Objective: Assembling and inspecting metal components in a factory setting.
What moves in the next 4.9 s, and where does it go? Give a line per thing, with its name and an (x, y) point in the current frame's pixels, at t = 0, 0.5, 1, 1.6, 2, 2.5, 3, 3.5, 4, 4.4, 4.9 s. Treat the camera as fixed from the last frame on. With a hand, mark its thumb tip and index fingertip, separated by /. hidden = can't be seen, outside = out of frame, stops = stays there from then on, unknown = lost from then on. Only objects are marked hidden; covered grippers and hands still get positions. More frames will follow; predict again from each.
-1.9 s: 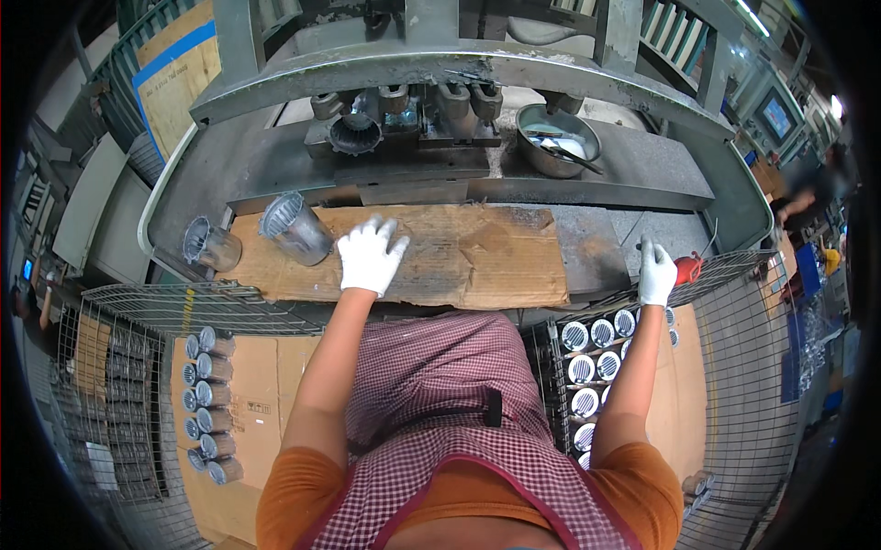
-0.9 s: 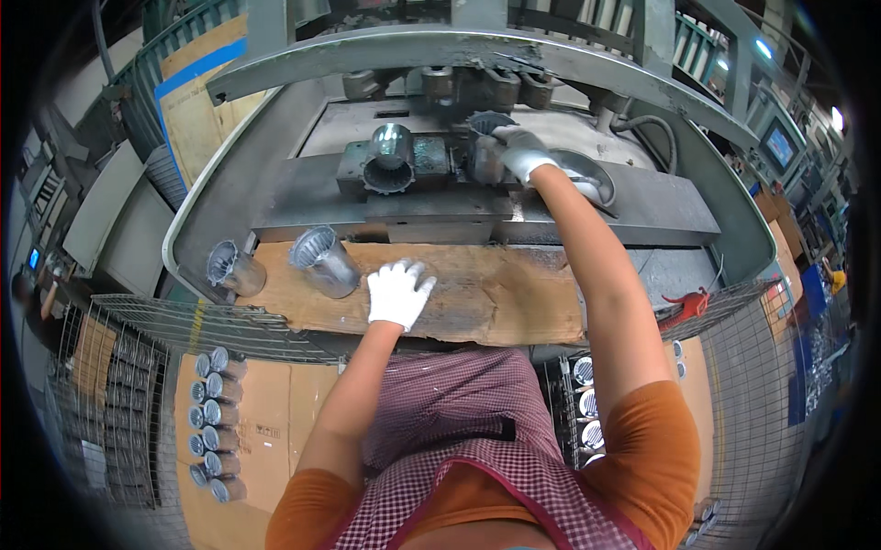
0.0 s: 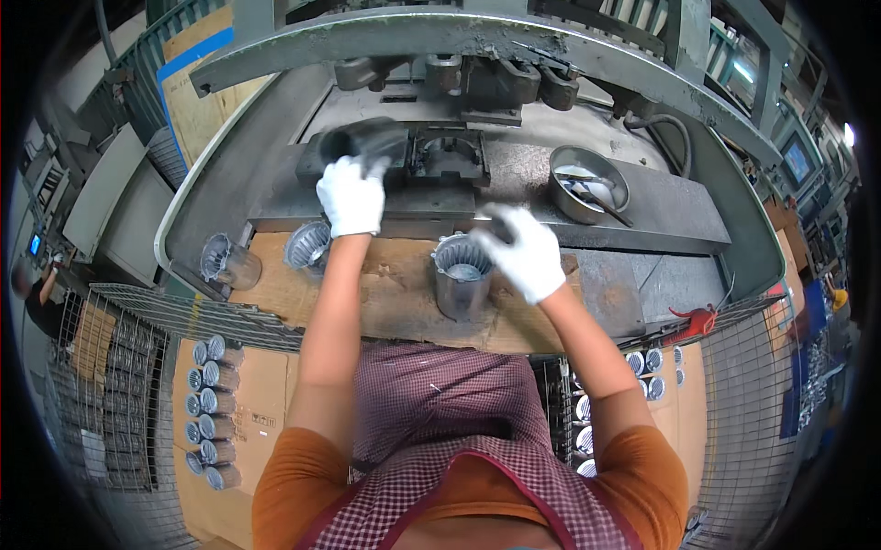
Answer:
finned metal cup housing: (463, 276) (463, 276) (463, 276) (463, 276) (463, 276) (460, 271) (509, 289) (497, 300) (496, 300) (475, 304) (460, 269)
finned metal cup housing: (363, 146) (453, 134) (448, 154) stops
finned metal cup housing: (310, 249) (310, 249) (317, 260) (331, 156) (336, 164) stops
red air blow gun: (695, 323) (695, 323) (695, 323) (695, 323) (695, 323) (701, 320) (580, 350) (536, 351) (547, 345) (540, 345) (721, 308)
left hand: (382, 157)/(366, 163) (438, 154)/(419, 143) (332, 235)/(319, 238) (365, 138)/(346, 143) (379, 168)/(354, 170) (466, 283)/(414, 229) (510, 312)/(531, 271) (497, 318)/(510, 287) (496, 319)/(504, 289) (485, 320)/(467, 290) (486, 288)/(442, 251)
right hand: (473, 238)/(488, 211) (454, 176)/(474, 172) (475, 185)/(487, 186) (661, 288)/(663, 290) (664, 291)/(664, 294) (693, 311)/(709, 309) (559, 357)/(573, 337) (515, 366)/(522, 342) (529, 358)/(549, 347) (516, 360)/(533, 349) (705, 298)/(723, 296)

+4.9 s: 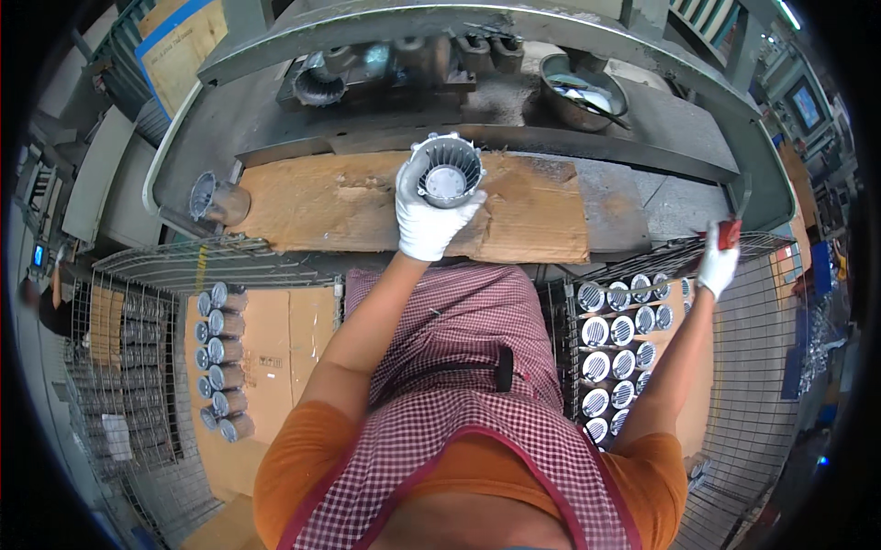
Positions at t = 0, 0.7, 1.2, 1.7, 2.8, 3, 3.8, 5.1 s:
finned metal cup housing: (446, 173) (446, 180) (446, 180) (446, 180) (471, 219) (499, 240) (656, 318) hidden
red air blow gun: (728, 234) (703, 243) stops
dark-handled brush: (599, 110) (598, 108) (556, 110) hidden (594, 110) stops
left hand: (477, 196)/(426, 157) (373, 172)/(343, 159) (385, 174)/(367, 160) (389, 177)/(376, 162) (475, 274)/(442, 240) (494, 307)/(464, 257) (509, 240)/(501, 197) (512, 246)/(499, 214)
right hand: (711, 221)/(731, 223) (599, 118)/(608, 112) (564, 138)/(570, 121) (402, 31)/(415, 28) (621, 143)/(654, 120) (598, 200)/(605, 180) (676, 344)/(664, 322) (702, 256)/(715, 249)

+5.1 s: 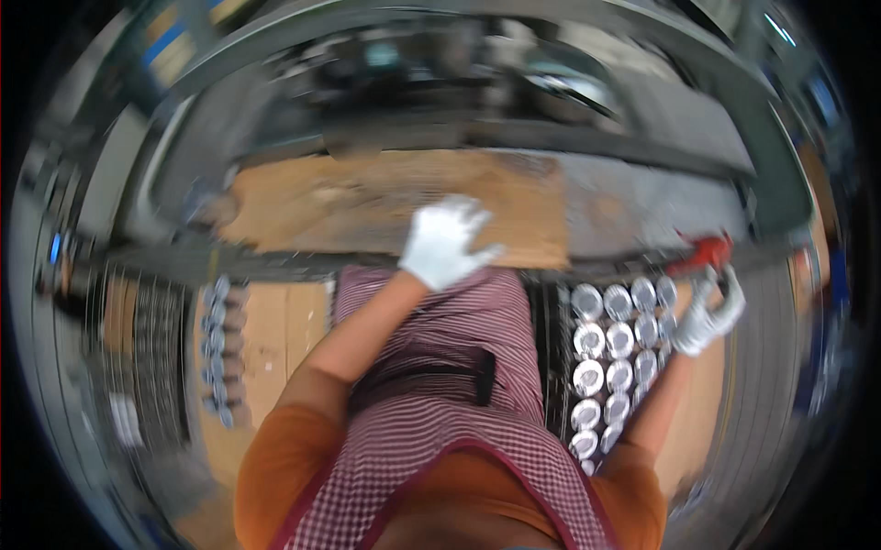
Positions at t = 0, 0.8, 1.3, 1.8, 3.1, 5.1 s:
finned metal cup housing: (211, 206) (246, 169) (354, 185) (377, 180) stops
finned metal cup housing: (231, 382) (231, 382) (231, 382) (231, 382) (234, 379) (272, 394)
finned metal cup housing: (234, 407) (234, 407) (234, 407) (234, 407) (235, 411) (263, 415)
left hand: (495, 248)/(483, 214) (268, 167)/(266, 163) (375, 224)/(361, 192) (246, 365)/(231, 376) (240, 373)/(221, 376) (278, 403)/(266, 420)
right hand: (712, 273)/(727, 266) (680, 200)/(685, 204) (674, 202)/(689, 207) (665, 240)/(690, 236) (660, 229)/(684, 227) (698, 232)/(715, 224)

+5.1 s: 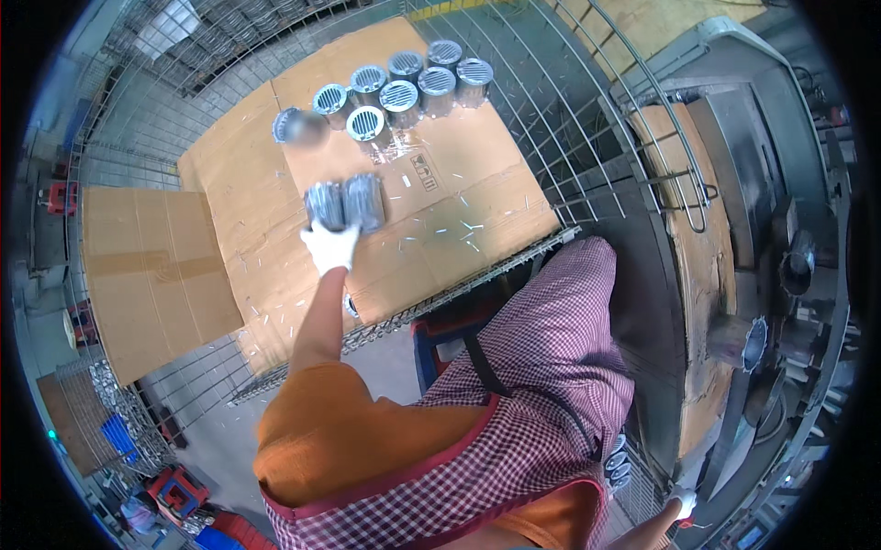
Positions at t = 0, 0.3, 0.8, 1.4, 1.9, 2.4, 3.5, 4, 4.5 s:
finned metal cup housing: (738, 341) (738, 341) (738, 341) (738, 341) (738, 341) (747, 331) (727, 230) stops
finned metal cup housing: (363, 202) (386, 212) (413, 218) (678, 205) (694, 144) (725, 170) stops
finned metal cup housing: (325, 208) (339, 208) (368, 222) (645, 175) (681, 105) (689, 103) stops
left hand: (360, 221)/(319, 212) (358, 216)/(329, 186) (395, 208)/(395, 199) (628, 163)/(638, 153) (699, 114)/(700, 105) (718, 342)/(743, 320) (710, 309)/(726, 284) (710, 320)/(730, 291) (702, 325)/(711, 296)
right hand: (680, 489)/(685, 495) (674, 491)/(681, 497) (675, 487)/(674, 495) (690, 473)/(681, 482) (699, 469)/(690, 474) (701, 474)/(703, 475) (708, 471)/(702, 470) (699, 476)/(698, 477) (732, 455)/(735, 457)

